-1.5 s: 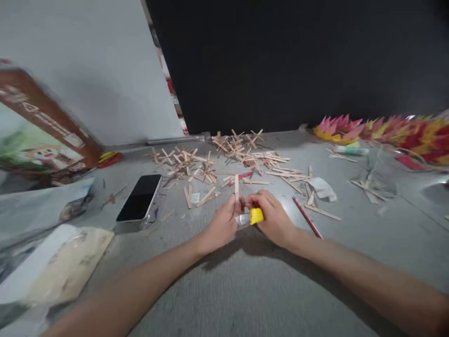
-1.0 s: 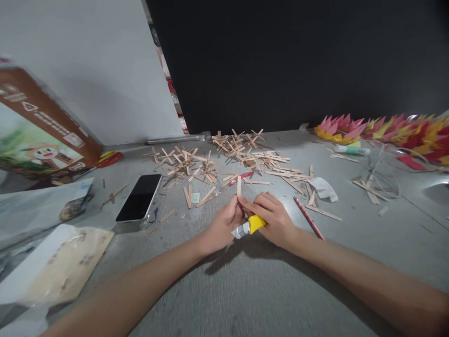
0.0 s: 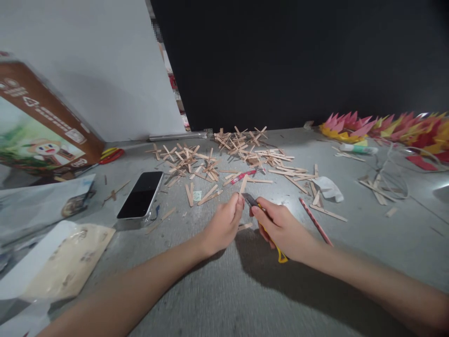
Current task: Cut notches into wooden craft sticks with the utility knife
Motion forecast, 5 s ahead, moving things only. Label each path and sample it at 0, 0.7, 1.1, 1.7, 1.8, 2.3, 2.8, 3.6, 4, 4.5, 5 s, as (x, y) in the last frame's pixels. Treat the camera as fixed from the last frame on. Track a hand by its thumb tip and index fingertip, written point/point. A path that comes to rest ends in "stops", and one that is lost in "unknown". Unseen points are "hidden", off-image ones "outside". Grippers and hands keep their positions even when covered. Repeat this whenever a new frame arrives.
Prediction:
yellow and black utility knife: (265, 221) (264, 233) (266, 236) (272, 232) (271, 233) (263, 230) (260, 218) (259, 236) (271, 197) stops
wooden craft stick: (243, 188) (243, 190) (241, 190) (240, 188) (240, 188) (239, 188) (243, 190) (237, 187) (250, 204) stops
left hand: (242, 200)/(240, 214) (241, 203)/(241, 214) (239, 204)/(240, 212) (239, 203)/(239, 211) (239, 202)/(239, 211) (239, 200)/(240, 212) (241, 203)/(241, 212) (241, 200)/(239, 210) (254, 207)/(244, 222) (248, 204)/(241, 220) (250, 204)/(241, 219)
right hand: (253, 209)/(261, 222) (250, 210)/(255, 225) (246, 208)/(254, 224) (252, 208)/(253, 220) (254, 206)/(254, 219) (248, 208)/(255, 222) (250, 211)/(257, 221) (251, 214)/(250, 226) (255, 191)/(258, 200) (258, 191)/(261, 201) (258, 192)/(264, 201)

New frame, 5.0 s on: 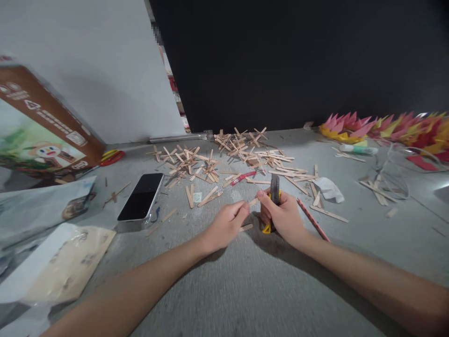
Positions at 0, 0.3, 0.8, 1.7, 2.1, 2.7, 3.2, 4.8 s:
yellow and black utility knife: (274, 199) (274, 199) (269, 203) (259, 213) (259, 212) (260, 223) (258, 225) (260, 229)
wooden craft stick: (253, 203) (252, 203) (246, 193) (243, 188) (243, 189) (241, 190) (239, 189) (238, 187)
left hand: (250, 205)/(242, 221) (249, 207)/(241, 221) (242, 201)/(243, 213) (239, 197)/(241, 207) (237, 198)/(240, 209) (236, 200)/(237, 210) stops
right hand: (258, 193)/(264, 203) (259, 193)/(264, 204) (266, 191)/(262, 188) (253, 203)/(246, 206) (253, 206)/(245, 208) (248, 205)/(240, 210) (247, 205)/(237, 206) (247, 204)/(239, 209)

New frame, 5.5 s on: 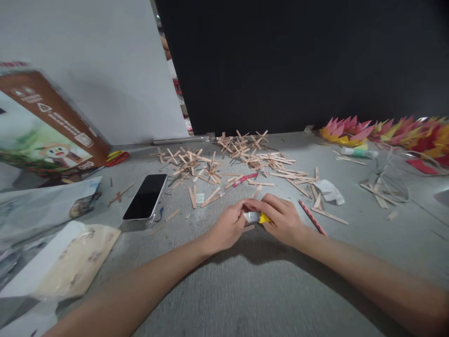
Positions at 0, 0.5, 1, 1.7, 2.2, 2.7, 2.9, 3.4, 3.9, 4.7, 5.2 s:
yellow and black utility knife: (262, 217) (264, 216) (262, 210) (266, 209) (271, 207) (268, 202) (272, 195) (270, 211) (263, 195) (272, 201) (273, 203)
wooden craft stick: (245, 208) hidden hidden (237, 187) (248, 196) (245, 193) (247, 201) (240, 196) (236, 192) (244, 202) hidden
left hand: (248, 211)/(254, 215) (250, 212)/(252, 218) (248, 209)/(247, 220) (238, 193)/(240, 207) (245, 201)/(239, 215) (242, 200)/(238, 215) (246, 203)/(237, 217) (242, 193)/(239, 202) (245, 195)/(243, 199) (251, 212)/(246, 186) unknown
right hand: (264, 209)/(248, 204) (266, 208)/(251, 206) (261, 207)/(252, 202) (263, 207)/(255, 202) (260, 204)/(257, 190) (258, 202)/(262, 208) (258, 196)/(259, 193) (250, 204)/(260, 215) (261, 198)/(255, 200) (268, 211)/(255, 205) (268, 213)/(260, 210)

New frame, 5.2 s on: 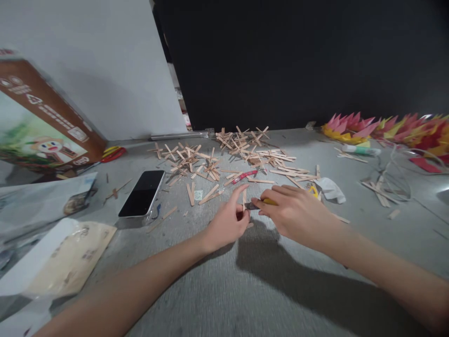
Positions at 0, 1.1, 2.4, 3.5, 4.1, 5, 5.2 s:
yellow and black utility knife: (273, 201) (274, 204) (272, 199) (264, 203) (260, 204) (254, 203) (254, 203)
wooden craft stick: hidden (248, 205) (247, 205) (232, 189) stops
right hand: (268, 211)/(259, 208) (274, 211)/(263, 210) (260, 201)/(253, 189) (258, 205)/(254, 197) (261, 209)/(251, 192) (264, 214)/(248, 200) (264, 214)/(247, 200)

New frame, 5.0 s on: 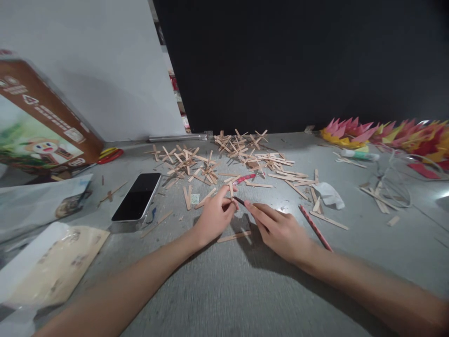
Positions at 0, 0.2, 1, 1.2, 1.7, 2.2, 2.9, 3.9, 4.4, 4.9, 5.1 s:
left hand: (235, 203)/(237, 194) (235, 204)/(238, 195) (237, 200)/(236, 195) (235, 201)/(235, 194) (235, 200)/(233, 195) (235, 194)/(228, 196) (237, 195)/(229, 201) (237, 197)/(232, 202) (236, 199)/(231, 202) (237, 196)/(230, 200) (236, 193)/(227, 198)
right hand: (262, 219)/(245, 204) (261, 220)/(244, 205) (262, 223)/(242, 205) (256, 220)/(242, 204) (250, 220)/(244, 205) (256, 213)/(250, 197) (258, 214)/(245, 198) (255, 220)/(245, 200) (259, 223)/(243, 201) (259, 221)/(247, 199) (258, 220)/(249, 198)

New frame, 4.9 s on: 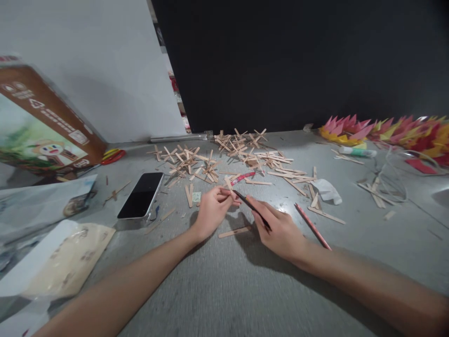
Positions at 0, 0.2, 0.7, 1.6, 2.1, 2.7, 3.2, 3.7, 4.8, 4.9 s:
yellow and black utility knife: (254, 210) (255, 210) (255, 209) (255, 210) (255, 208) (257, 202) (257, 207) (255, 208) (258, 197) (259, 197)
right hand: (259, 217)/(247, 195) (257, 216)/(249, 195) (256, 217)/(248, 195) (254, 215)/(245, 199) (250, 211)/(244, 200) (254, 205)/(249, 193) (254, 211)/(246, 194) (254, 214)/(244, 197) (257, 202)/(252, 188) (256, 203)/(252, 189)

